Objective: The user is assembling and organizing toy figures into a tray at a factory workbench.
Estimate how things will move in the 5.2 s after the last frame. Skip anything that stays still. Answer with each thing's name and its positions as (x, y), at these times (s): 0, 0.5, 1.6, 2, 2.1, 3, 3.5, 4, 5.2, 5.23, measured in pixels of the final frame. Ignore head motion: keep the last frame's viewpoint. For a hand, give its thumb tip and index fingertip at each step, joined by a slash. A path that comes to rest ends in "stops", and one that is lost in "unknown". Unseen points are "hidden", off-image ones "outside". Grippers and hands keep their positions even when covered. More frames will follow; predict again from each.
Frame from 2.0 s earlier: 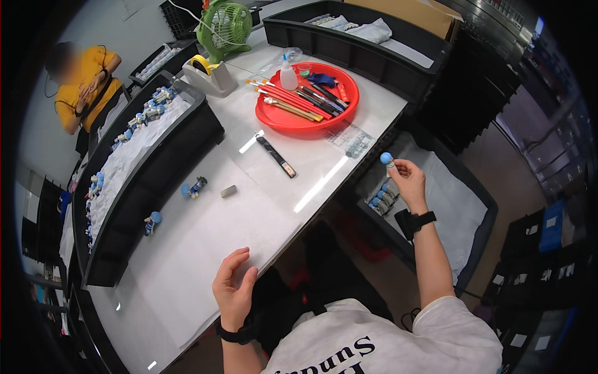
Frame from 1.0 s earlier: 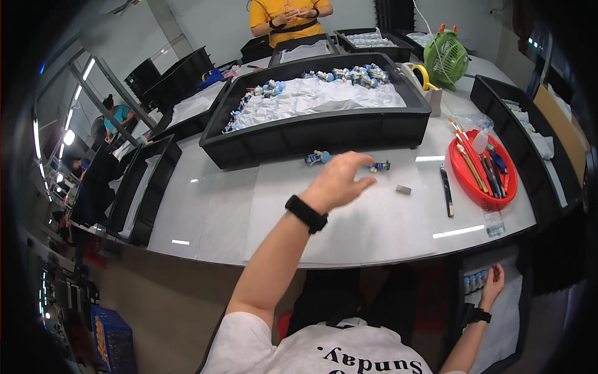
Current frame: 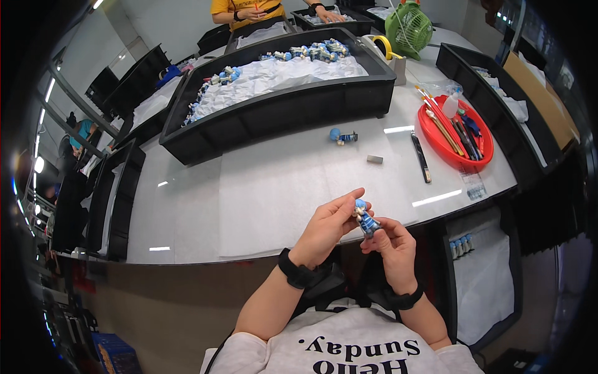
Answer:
blue-haired toy figure: (365, 219) (367, 223) (439, 219) (477, 241) stops
blue-haired toy figure: (343, 137) (343, 137) (343, 137) (343, 137) (343, 137) (342, 147) (368, 234) (370, 234) (375, 240) (377, 239)
left hand: (356, 200)/(365, 193) (355, 218)/(361, 206) (368, 236)/(370, 216) (365, 236)/(369, 218) (364, 236)/(369, 217) (332, 146)/(339, 128) (364, 212)/(367, 212) (359, 222)/(363, 212) (367, 237)/(372, 223) (371, 240)/(376, 226)
right hand: (375, 233)/(374, 218) (379, 242)/(381, 221) (443, 230)/(447, 220) (479, 245)/(483, 242) (476, 246)/(479, 242) (475, 233)/(476, 227) (383, 238)/(372, 225) (389, 240)/(378, 228) (386, 246)/(384, 232) (386, 247)/(385, 232)

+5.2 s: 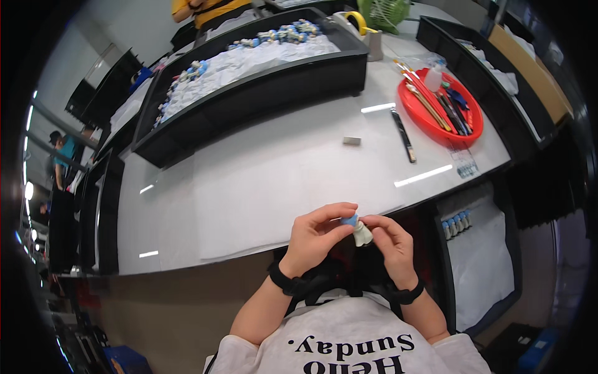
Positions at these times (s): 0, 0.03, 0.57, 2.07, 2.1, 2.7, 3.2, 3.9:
blue-haired toy figure: (358, 229) (360, 228) (486, 209) hidden hidden hidden hidden hidden
bunch of three toy figures: hidden hidden hidden hidden hidden (159, 126) (159, 126) (180, 142)
left hand: (349, 227)/(353, 212) (353, 230)/(358, 214) (343, 215)/(348, 208) (355, 203)/(360, 197) (355, 203)/(359, 196) (362, 230)/(368, 218) (339, 188)/(343, 174) (181, 150)/(176, 139)
right hand: (370, 235)/(367, 220) (370, 236)/(368, 220) (485, 214)/(489, 208) (472, 190)/(474, 181) (468, 190)/(468, 181) (387, 207)/(383, 189) (386, 207)/(377, 188) (341, 165)/(333, 154)

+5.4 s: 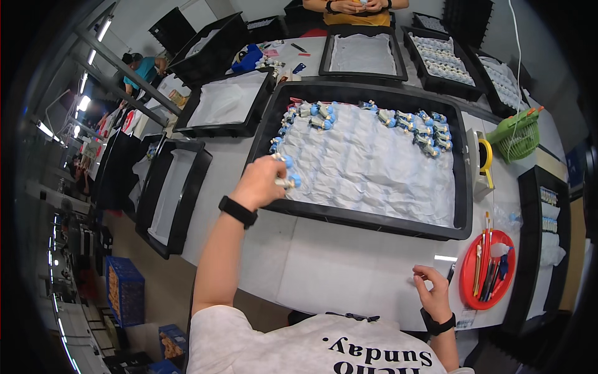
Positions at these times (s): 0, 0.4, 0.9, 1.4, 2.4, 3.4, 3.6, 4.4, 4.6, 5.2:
bunch of three toy figures: (285, 174) (363, 275) (355, 276) stops
blue-haired toy figure: hidden (270, 178) (270, 178) (277, 175) (346, 225) (363, 270) stops
pair of blue-haired toy figures: (322, 119) (322, 119) (322, 119) (322, 119) (322, 119) (327, 108) (331, 111) (323, 117) (321, 237) (336, 250)
handful of blue-haired toy figures: (427, 144) (427, 144) (427, 144) (427, 144) (427, 144) (422, 137) (424, 134) (424, 131) (422, 136) (396, 247)
left hand: (282, 189)/(279, 178) (351, 280)/(356, 277) (321, 175)/(333, 167) (280, 177)/(281, 165) (330, 224)/(329, 219) (318, 131)/(338, 111) (320, 134)/(341, 115) (326, 133)/(328, 108) (313, 250)/(331, 232) (332, 263)/(341, 243)
right hand: (418, 278)/(417, 269) (416, 267)/(415, 259) (414, 269)/(413, 262) (412, 270)/(411, 262) (444, 231)/(444, 222) (425, 152)/(416, 133) (428, 150)/(417, 131) (426, 139)/(414, 126) (425, 142)/(413, 129) (402, 265)/(387, 252)

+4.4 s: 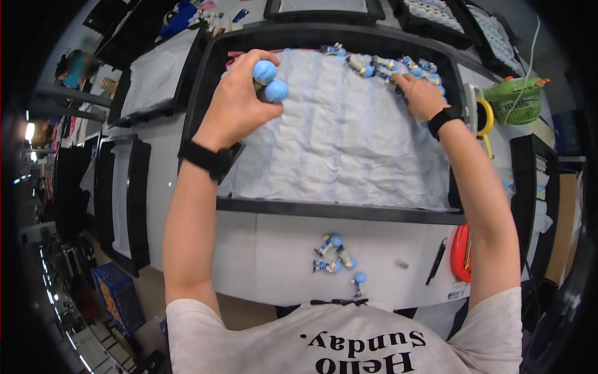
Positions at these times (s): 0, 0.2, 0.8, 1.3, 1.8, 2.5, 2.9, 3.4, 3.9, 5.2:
pair of blue-haired toy figures: (267, 81) (290, 251) (311, 241) (304, 249) (304, 249) (304, 249) (304, 249) (304, 249) hidden hidden
handful of blue-haired toy figures: (408, 84) (406, 90) (385, 247) (362, 260) (370, 254) (370, 254) (370, 254) (370, 254) (370, 254) hidden
handful of blue-haired toy figures: hidden (246, 74) (246, 74) (246, 74) (255, 67) (360, 71) (355, 67) (273, 251) (338, 258) hidden
handful of blue-haired toy figures: hidden hidden (431, 90) (431, 90) (431, 90) (433, 88) (422, 99) (435, 89) (398, 273) (354, 263)
left hand: (275, 102)/(274, 67) (283, 263)/(300, 238) (308, 253)/(315, 229) (268, 124)/(271, 95) (258, 87)/(272, 76) (350, 72)/(357, 70) (338, 74)/(345, 66) (274, 258)/(278, 243) (342, 266)/(349, 256) (209, 139)/(200, 115)
right hand: (412, 94)/(395, 77) (410, 97)/(393, 81) (393, 265)/(374, 256) (373, 270)/(363, 251) (387, 87)/(375, 58) (440, 88)/(431, 69) (431, 113)/(415, 90) (440, 101)/(434, 83) (406, 281)/(393, 268) (415, 76)/(419, 61)

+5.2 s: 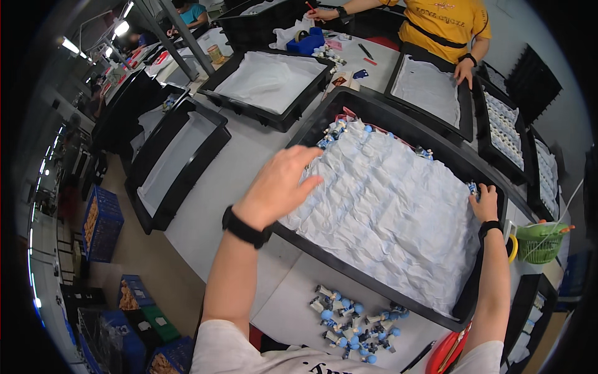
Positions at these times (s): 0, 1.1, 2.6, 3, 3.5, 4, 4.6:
handful of blue-haired toy figures: (475, 190) (390, 341) (377, 329) hidden hidden hidden hidden
handful of blue-haired toy figures: (324, 141) (328, 136) (331, 129) (358, 327) (347, 323) hidden hidden
blue-haired toy figure: (424, 152) (424, 152) (425, 186) (381, 336) (384, 327) hidden hidden
blue-haired toy figure: (338, 125) (338, 125) (338, 125) (338, 125) (338, 125) (342, 123) (360, 164)
crumpled white paper sheet: (385, 213) (385, 213) (385, 213) (385, 213) (385, 213) (393, 211) (396, 200)
left hand: (318, 177)/(319, 153) (327, 146)/(326, 139) (327, 137)/(326, 123) (347, 333)/(359, 328) (371, 285)/(378, 273) (344, 133)/(343, 127) (342, 173)/(350, 143)
right hand: (473, 197)/(481, 186) (389, 353)/(390, 340) (439, 191)/(436, 175) (386, 346)/(379, 338) (385, 324)/(382, 313) (437, 193)/(446, 162) (429, 172)/(435, 180)

